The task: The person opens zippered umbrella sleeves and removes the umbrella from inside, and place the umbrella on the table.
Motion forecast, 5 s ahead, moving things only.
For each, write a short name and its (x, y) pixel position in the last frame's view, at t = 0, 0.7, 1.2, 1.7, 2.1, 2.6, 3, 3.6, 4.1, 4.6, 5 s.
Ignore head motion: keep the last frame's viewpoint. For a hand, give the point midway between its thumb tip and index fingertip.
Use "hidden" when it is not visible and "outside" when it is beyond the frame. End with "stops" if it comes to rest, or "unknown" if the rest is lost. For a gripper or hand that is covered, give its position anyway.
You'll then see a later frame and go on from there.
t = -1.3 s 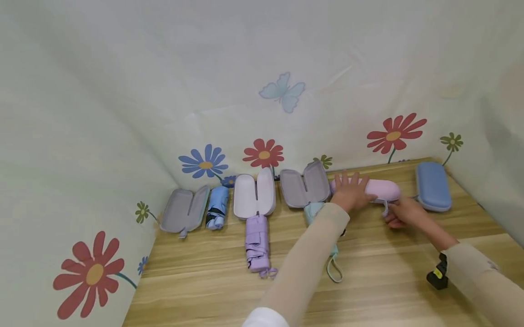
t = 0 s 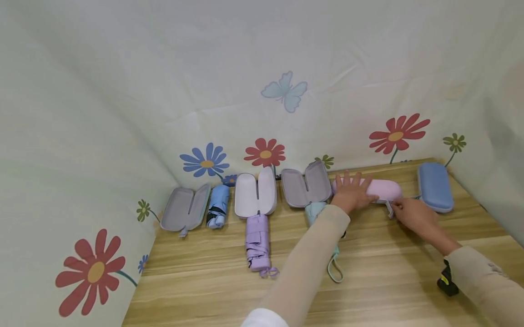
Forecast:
left hand: (367, 185) (370, 194) (371, 194) (361, 179) (370, 181) (377, 185) (377, 187) (377, 189) (373, 188) (364, 185) (359, 178)
right hand: (382, 206) (398, 200) (396, 202) (382, 217) (362, 222) (378, 208) (385, 194) (390, 184) (391, 186) (384, 208) (370, 220)

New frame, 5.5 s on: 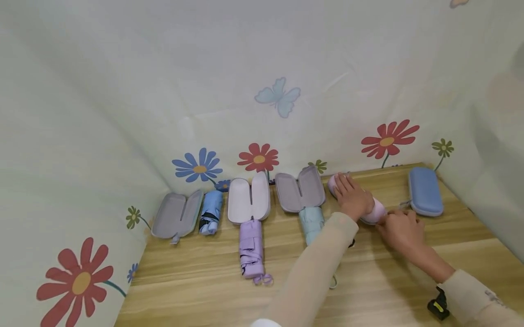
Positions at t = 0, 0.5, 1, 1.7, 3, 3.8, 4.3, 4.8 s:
pink zippered umbrella case: (358, 199) (360, 200) (361, 202) (361, 204) (366, 200) (368, 197) (369, 193) (359, 190)
left hand: (351, 181) (353, 181) (357, 185) (361, 189) (356, 194) (382, 210) (377, 209) (355, 193)
right hand: (369, 224) (380, 213) (373, 200) (366, 190) (381, 198) (382, 194) (386, 190) (380, 187)

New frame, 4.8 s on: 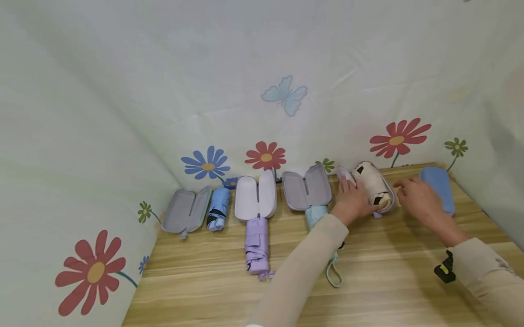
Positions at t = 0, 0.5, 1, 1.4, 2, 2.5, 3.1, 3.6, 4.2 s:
beige folded umbrella: (373, 185) (373, 185) (376, 183) (377, 185) (377, 184) (378, 185) (378, 186) (392, 215) (382, 235)
right hand: (388, 187) (378, 185) (375, 180) (370, 179) (368, 179) (369, 180) (370, 178) (386, 211) (368, 228)

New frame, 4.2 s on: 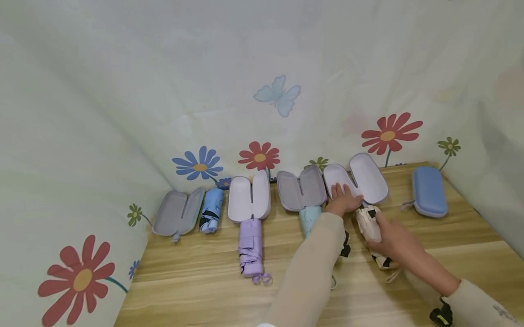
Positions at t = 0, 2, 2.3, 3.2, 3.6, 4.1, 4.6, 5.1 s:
blue zippered umbrella case: (429, 192) (429, 192) (429, 192) (430, 191) (429, 191) (433, 199) (439, 215) (436, 215)
left hand: (345, 188) (345, 187) (366, 180) (438, 203) (436, 212) (427, 205) (423, 202) (441, 217)
right hand: (362, 229) (372, 218) (416, 207) (462, 202) (463, 204) (457, 201) (457, 200) (468, 194)

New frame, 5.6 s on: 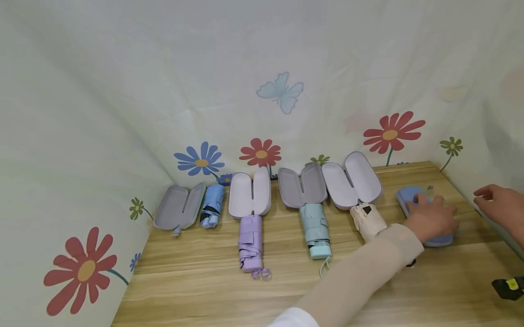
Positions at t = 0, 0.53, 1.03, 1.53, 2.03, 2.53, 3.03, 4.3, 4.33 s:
blue zippered umbrella case: (426, 216) (419, 211) (414, 204) (413, 203) (413, 204) (413, 204) (414, 204) (417, 210) (416, 210)
left hand: (445, 216) (418, 204) (411, 200) stops
right hand: (467, 194) (461, 194) (458, 201) (437, 219) (432, 221) (427, 223) (437, 217) (447, 206) (446, 206)

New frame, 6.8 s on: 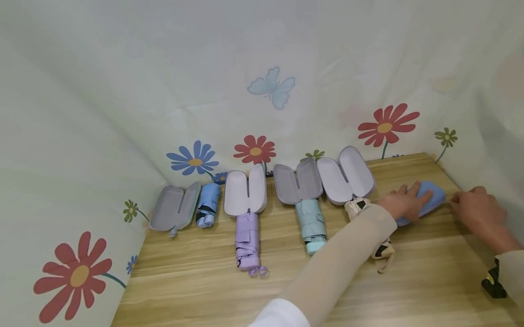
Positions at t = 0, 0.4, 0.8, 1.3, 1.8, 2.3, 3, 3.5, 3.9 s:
blue zippered umbrella case: (418, 203) (418, 206) (420, 208) (418, 202) (406, 202) (404, 203) stops
left hand: (417, 203) (418, 208) (420, 210) (413, 201) (402, 187) (406, 190) (409, 194) stops
right hand: (443, 202) (449, 199) (447, 196) (451, 201) (416, 230) (410, 230) (416, 208) (415, 198) (414, 198)

